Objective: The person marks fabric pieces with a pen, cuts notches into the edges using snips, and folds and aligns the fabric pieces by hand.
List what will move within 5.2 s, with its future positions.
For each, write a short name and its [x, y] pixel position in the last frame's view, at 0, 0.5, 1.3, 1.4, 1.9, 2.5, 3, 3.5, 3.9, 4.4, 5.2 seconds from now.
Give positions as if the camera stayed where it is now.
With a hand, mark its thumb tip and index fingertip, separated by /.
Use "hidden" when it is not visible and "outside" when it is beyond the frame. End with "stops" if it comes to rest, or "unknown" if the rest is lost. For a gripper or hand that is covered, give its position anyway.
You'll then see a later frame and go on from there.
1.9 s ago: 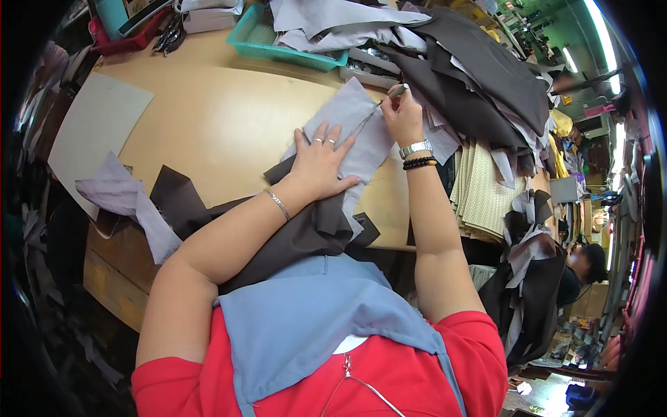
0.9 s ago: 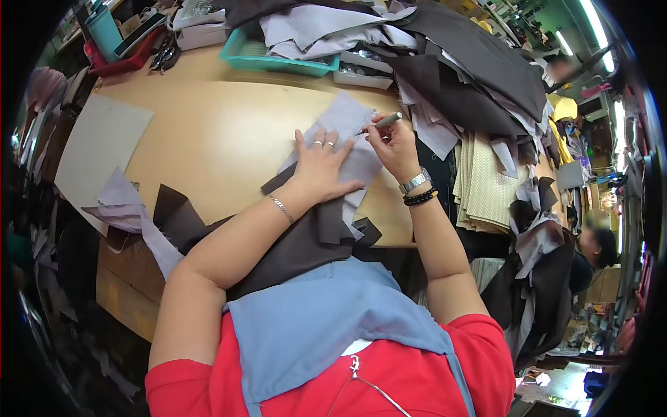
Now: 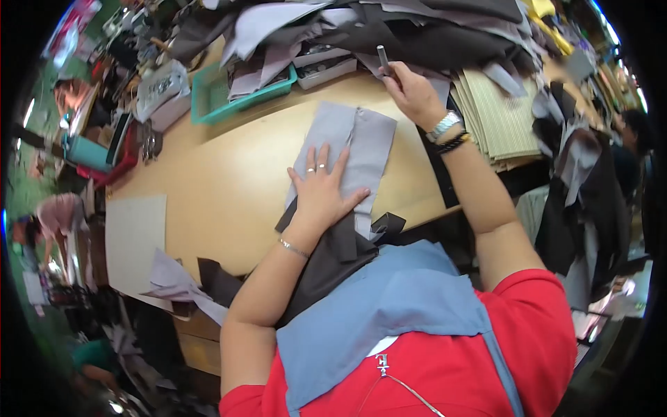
grey pen-like tool: [384, 59] [439, 126] stops
left hand: [365, 192]/[344, 149] [366, 188]/[348, 149] [375, 173]/[357, 132] [376, 169]/[359, 130] [381, 159]/[366, 121] [372, 167]/[355, 133] [369, 171]/[350, 141] [357, 189]/[346, 157] [350, 199]/[334, 173] [342, 208]/[331, 187] [332, 224]/[320, 208]
right hand: [386, 80]/[387, 72] [393, 145]/[389, 133] [378, 129]/[375, 128] [380, 128]/[378, 127] [383, 123]/[377, 117] [374, 133]/[363, 119] [373, 137]/[364, 130] [375, 150]/[357, 141] [373, 150]/[356, 139] [371, 159]/[349, 151] [360, 181]/[340, 172]

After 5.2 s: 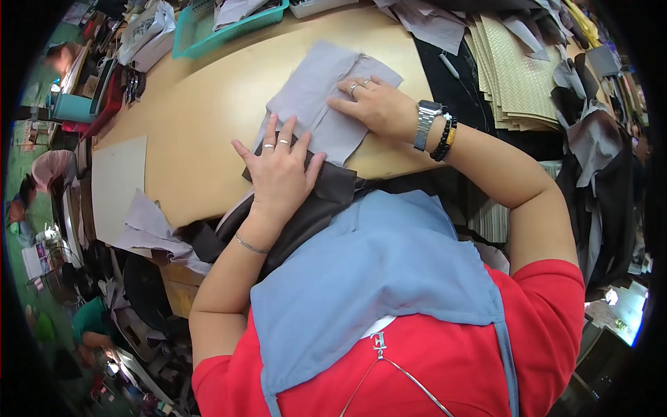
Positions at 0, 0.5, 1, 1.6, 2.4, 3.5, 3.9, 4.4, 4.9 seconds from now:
dark grey and lavender sewn fabric piece: [298, 154] [299, 151] [296, 153] [294, 155] [313, 144] [287, 156] [287, 160] [290, 156] [326, 136]
left hand: [318, 156]/[306, 137] [314, 163]/[301, 142] [313, 162]/[303, 139] [314, 161]/[302, 137] [347, 61]/[339, 61] [296, 167]/[293, 150] [294, 172]/[279, 159] [290, 167]/[274, 161] [342, 146]/[317, 126]
right hand: [354, 111]/[332, 99] [346, 131]/[316, 122] [369, 91]/[348, 75] [383, 67]/[367, 50] [378, 78]/[362, 62] [333, 138]/[313, 127] [341, 116]/[330, 100] [309, 170]/[298, 142] [306, 181]/[294, 132]

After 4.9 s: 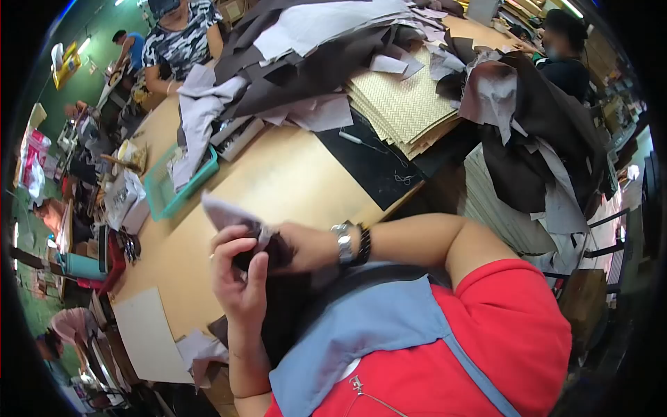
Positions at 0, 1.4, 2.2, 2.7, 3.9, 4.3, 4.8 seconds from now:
grey pen-like tool: [351, 138] [351, 138] [351, 138] [351, 138] [323, 172] [262, 198] hidden
bundle of dark grey and lavender fabric: [318, 47] [277, 25] [152, 111] [172, 225] [161, 269] [153, 278] [161, 282]
dark grey and lavender sewn fabric panel: hidden hidden hidden hidden [181, 262] [184, 251] [196, 245]
left hand: [267, 254]/[250, 248] [289, 217]/[288, 214] [214, 217]/[238, 188] [176, 272]/[181, 277] [187, 271]/[171, 263] [173, 245]/[171, 241] [209, 270]/[184, 255]
right hand: [266, 282]/[248, 255] [316, 49]/[287, 5] [203, 110]/[183, 93] [266, 246]/[243, 234] [318, 185]/[320, 174] [257, 232]/[249, 198] [236, 206]/[231, 206]

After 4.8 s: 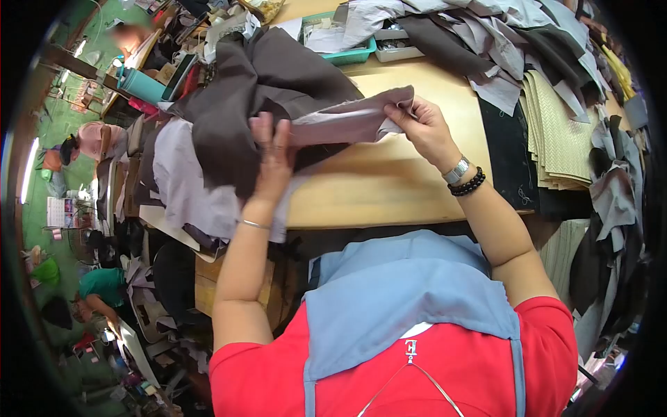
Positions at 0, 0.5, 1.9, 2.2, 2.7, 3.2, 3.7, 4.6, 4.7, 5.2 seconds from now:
grey pen-like tool: hidden hidden hidden hidden hidden [512, 85] [438, 106] [416, 124] [408, 126] [461, 94]
bundle of dark grey and lavender fabric: [235, 136] [224, 157] [228, 154] [229, 150] [238, 133] [226, 144] [222, 135] [220, 146] stops
dark grey and lavender sewn fabric panel: [307, 120] [325, 107] [469, 90] [480, 92] [478, 91] [445, 79] [450, 83] [334, 161] [351, 179] [384, 166]
left hand: [296, 151]/[283, 122] [235, 170]/[220, 150] [303, 146]/[283, 109] [187, 130]/[196, 107] [176, 148]/[167, 138] [313, 147]/[301, 113] [257, 133]/[255, 109] [285, 154]/[284, 130] [323, 174]/[325, 156] [346, 183]/[345, 175]
right hand: [387, 110]/[379, 106] [474, 85]/[473, 77] [599, 129]/[602, 134] [615, 141]/[612, 130] [595, 121]/[596, 115] [499, 86]/[497, 83] [435, 121]/[430, 110] [399, 148]/[405, 118] [393, 146]/[404, 126] [447, 96]/[450, 80]

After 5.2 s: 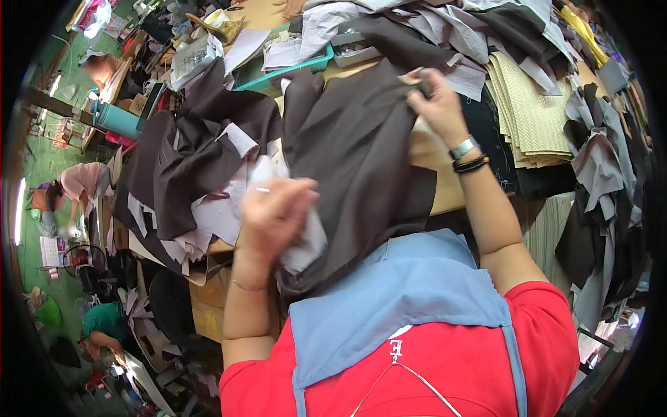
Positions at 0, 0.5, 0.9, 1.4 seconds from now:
grey pen-like tool: [421, 88] [522, 47] [524, 54] [374, 91]
dark grey and lavender sewn fabric panel: [349, 172] [398, 138] [312, 129] [285, 127]
left hand: [311, 194]/[309, 187] [382, 227]/[353, 135] [175, 147]/[182, 135] [321, 177]/[305, 158]
right hand: [408, 92]/[409, 75] [484, 31]/[479, 22] [494, 37]/[480, 28] [369, 100]/[370, 83]

